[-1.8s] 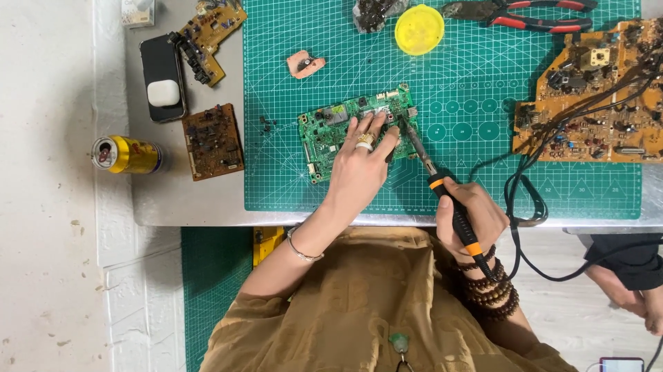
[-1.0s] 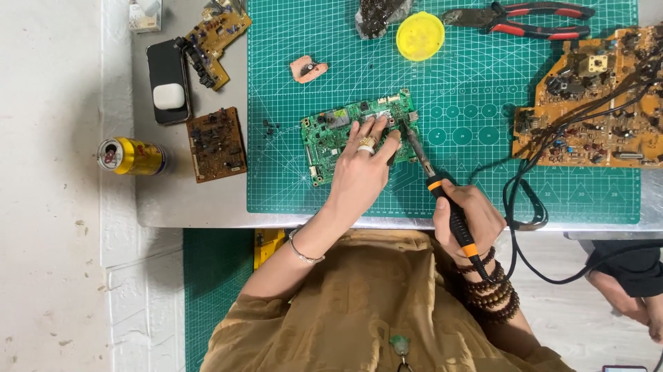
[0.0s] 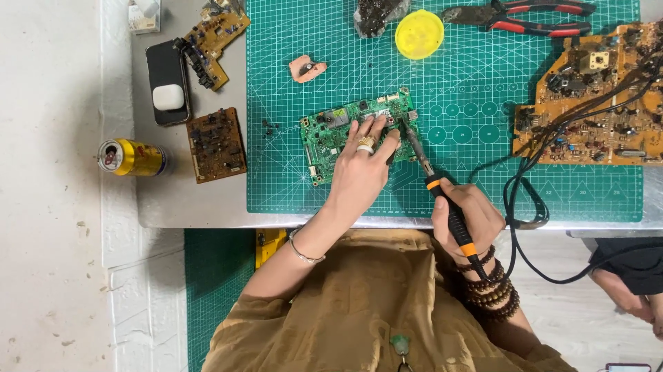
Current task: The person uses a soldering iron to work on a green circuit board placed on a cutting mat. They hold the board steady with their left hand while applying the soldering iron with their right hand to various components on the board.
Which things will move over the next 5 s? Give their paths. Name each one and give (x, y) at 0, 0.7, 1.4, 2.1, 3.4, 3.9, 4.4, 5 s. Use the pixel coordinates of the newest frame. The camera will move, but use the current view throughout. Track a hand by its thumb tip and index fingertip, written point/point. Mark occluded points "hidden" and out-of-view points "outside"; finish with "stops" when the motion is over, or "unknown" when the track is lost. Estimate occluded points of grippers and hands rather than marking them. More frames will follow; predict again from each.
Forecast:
right hand: (441, 194)/(437, 190) (443, 197)/(439, 193) (441, 196)/(437, 191) (456, 194)/(451, 186) (433, 199)/(427, 190) (436, 197)/(431, 191) (444, 198)/(436, 191) (445, 194)/(440, 188)

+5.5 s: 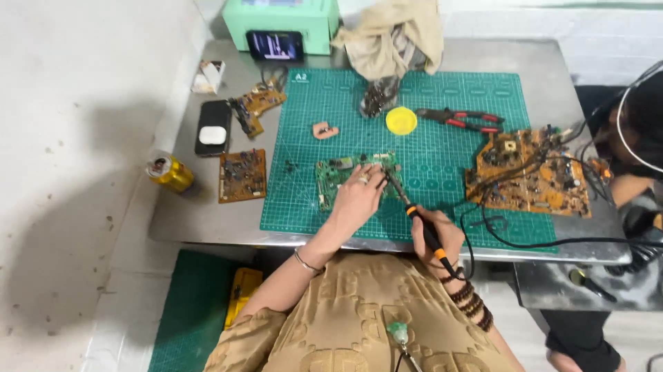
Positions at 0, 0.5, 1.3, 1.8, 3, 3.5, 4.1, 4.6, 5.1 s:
black and orange soldering iron: (415, 215) (415, 214) (416, 216) (416, 217) (454, 223) (460, 223) (451, 227) stops
green circuit board: (358, 181) (358, 181) (359, 182) (358, 181) (353, 194) (350, 200) stops
black tweezers: (382, 181) (383, 182) (381, 182) (380, 181) (367, 192) (362, 200) stops
left hand: (388, 182)/(383, 177) (387, 181)/(384, 176) (387, 182)/(384, 176) (386, 182)/(384, 176) (374, 193)/(376, 187) (369, 201)/(373, 197) stops
right hand: (418, 217)/(416, 210) (417, 215)/(416, 209) (419, 216)/(418, 211) (420, 218)/(417, 212) (460, 222)/(452, 214) (472, 219)/(458, 217) (460, 219)/(450, 221) (460, 218)/(449, 218) (458, 216)/(447, 215)

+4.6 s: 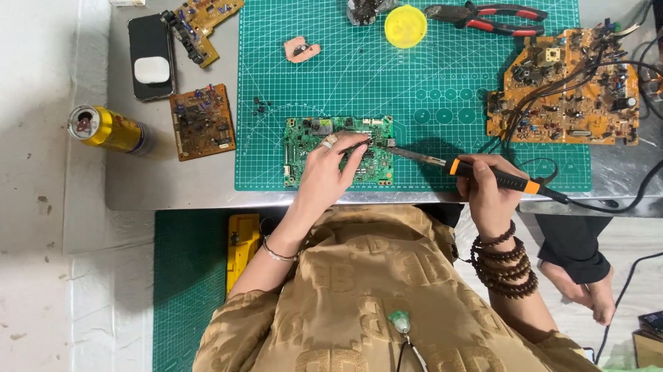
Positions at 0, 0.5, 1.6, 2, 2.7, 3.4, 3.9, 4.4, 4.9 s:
right hand: (476, 161)/(461, 160) (474, 158)/(459, 157) (475, 153)/(458, 151) (473, 154)/(458, 151) (476, 152)/(460, 150) (474, 155)/(461, 152) (477, 155)/(462, 152) (479, 150)/(461, 157) (477, 148)/(460, 157)

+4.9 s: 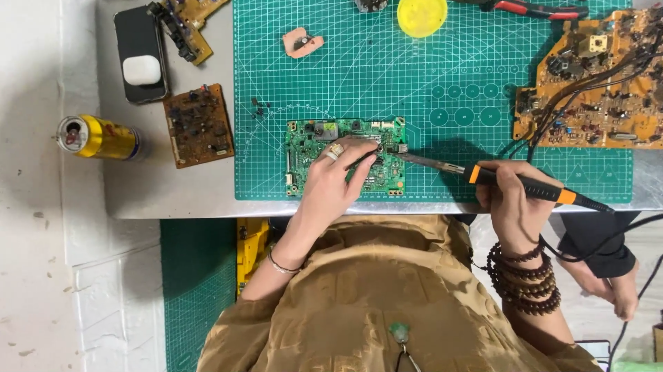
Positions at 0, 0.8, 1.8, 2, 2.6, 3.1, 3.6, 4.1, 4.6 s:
black tweezers: (362, 159) (364, 158) (363, 162) (365, 165) (372, 172) (377, 184) (385, 190) stops
left hand: (370, 161)/(376, 145) (371, 159)/(375, 144) (374, 162)/(376, 149) (376, 164)/(379, 153) (376, 170)/(385, 164) (366, 170)/(386, 167) (377, 187)/(390, 173) (373, 177)/(387, 169) (368, 173)/(386, 167)

